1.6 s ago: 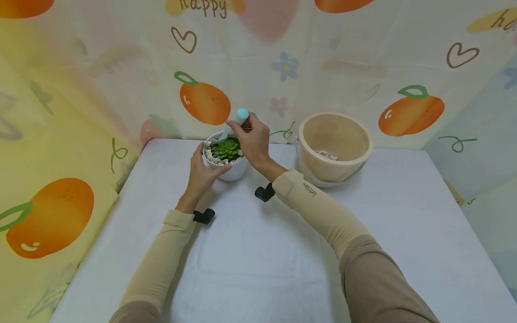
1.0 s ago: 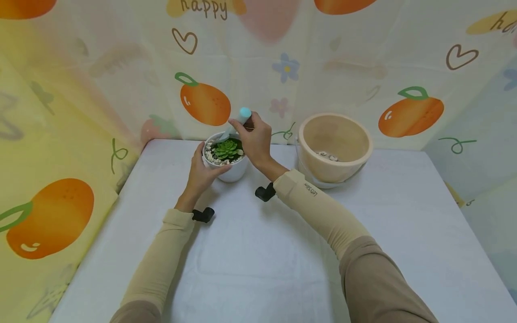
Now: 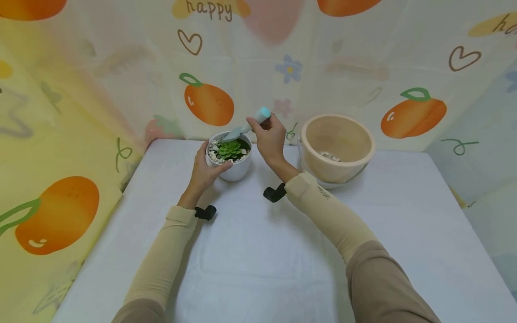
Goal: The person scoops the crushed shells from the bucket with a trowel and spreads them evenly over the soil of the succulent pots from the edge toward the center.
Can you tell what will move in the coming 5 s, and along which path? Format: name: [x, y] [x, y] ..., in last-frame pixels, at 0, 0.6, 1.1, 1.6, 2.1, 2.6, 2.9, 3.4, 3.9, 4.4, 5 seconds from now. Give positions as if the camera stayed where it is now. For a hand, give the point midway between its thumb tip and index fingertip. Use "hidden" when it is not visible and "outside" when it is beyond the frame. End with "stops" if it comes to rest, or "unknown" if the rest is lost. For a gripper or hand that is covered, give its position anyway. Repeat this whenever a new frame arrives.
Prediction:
light blue garden trowel: [246, 128] [252, 128] [257, 126] [264, 123] [275, 120] [287, 116] [295, 115] [309, 113] [324, 111] [344, 110] [354, 114]
right hand: [246, 120] [255, 120] [260, 117] [268, 113] [280, 110] [294, 105] [303, 103] [317, 101] [335, 97] [355, 95] [360, 98]

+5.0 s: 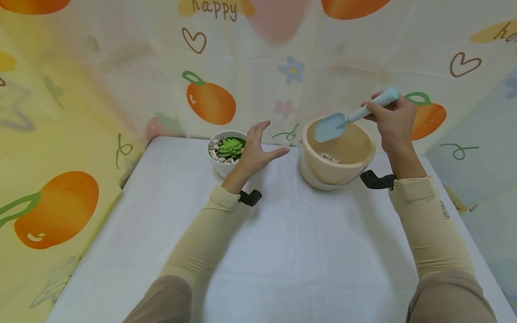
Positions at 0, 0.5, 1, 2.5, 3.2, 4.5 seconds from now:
light blue garden trowel: [355, 116] [350, 130] [345, 141] [332, 142] [330, 143] [335, 142]
left hand: [274, 136] [292, 145] [302, 146] [307, 145] stops
right hand: [362, 101] [347, 117] [338, 130] [331, 130] [326, 131] [336, 126]

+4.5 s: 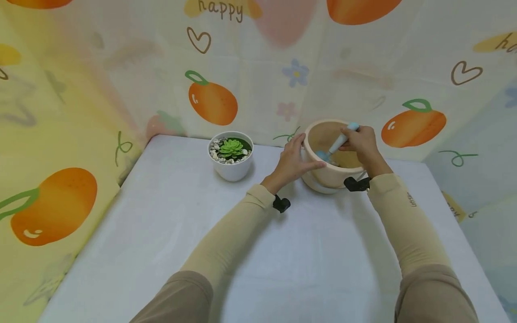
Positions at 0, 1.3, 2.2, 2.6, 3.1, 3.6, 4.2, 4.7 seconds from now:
light blue garden trowel: [335, 145] [351, 139] [347, 143] [332, 143] [329, 144] [333, 145] [338, 145] [342, 142]
right hand: [337, 130] [366, 122] [344, 131] [327, 133] [323, 136] [329, 134] [339, 130] [349, 125]

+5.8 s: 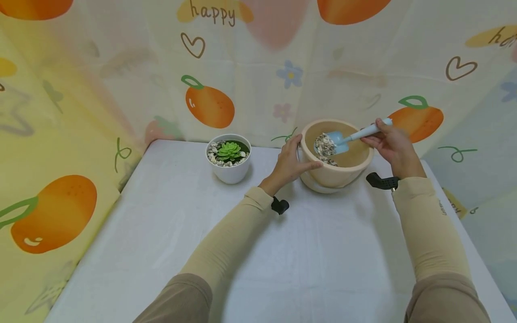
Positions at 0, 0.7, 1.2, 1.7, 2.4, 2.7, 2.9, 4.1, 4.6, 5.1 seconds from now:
light blue garden trowel: [352, 137] [352, 138] [353, 137] [354, 130] [341, 124] [333, 123] [327, 123] [296, 125] [285, 128] [274, 129]
left hand: [306, 149] [306, 149] [305, 149] [297, 147] [283, 141] [275, 139] [269, 138] [242, 136] [233, 137] [223, 140]
right hand: [369, 120] [370, 122] [371, 121] [372, 114] [360, 109] [352, 109] [346, 109] [313, 112] [300, 114] [289, 115]

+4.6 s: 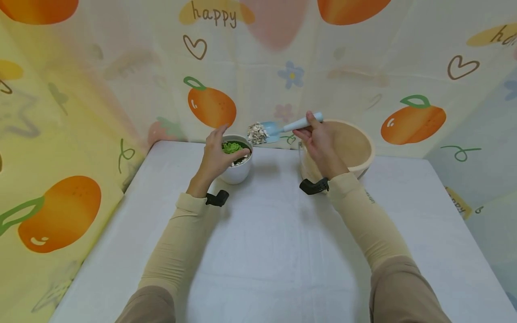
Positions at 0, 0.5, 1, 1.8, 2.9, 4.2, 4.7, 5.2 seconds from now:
light blue garden trowel: [286, 128] [275, 130] [265, 132] [255, 136] [251, 137] stops
left hand: [235, 137] [225, 140] [219, 144] [217, 152] [217, 154] unknown
right hand: [302, 114] [290, 115] [278, 118] [269, 123] [262, 123] [257, 124] stops

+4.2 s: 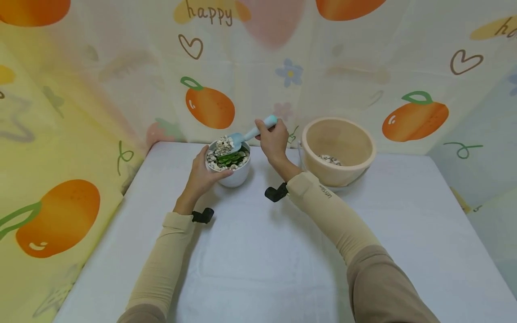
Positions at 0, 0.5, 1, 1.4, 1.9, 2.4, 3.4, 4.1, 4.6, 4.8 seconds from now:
light blue garden trowel: [246, 136] [245, 137] [247, 137] [244, 137] [242, 136] [241, 136] [238, 137] [234, 136] stops
right hand: [255, 123] [253, 124] [256, 124] [253, 124] [248, 123] [245, 126] [238, 129] [233, 129] stops

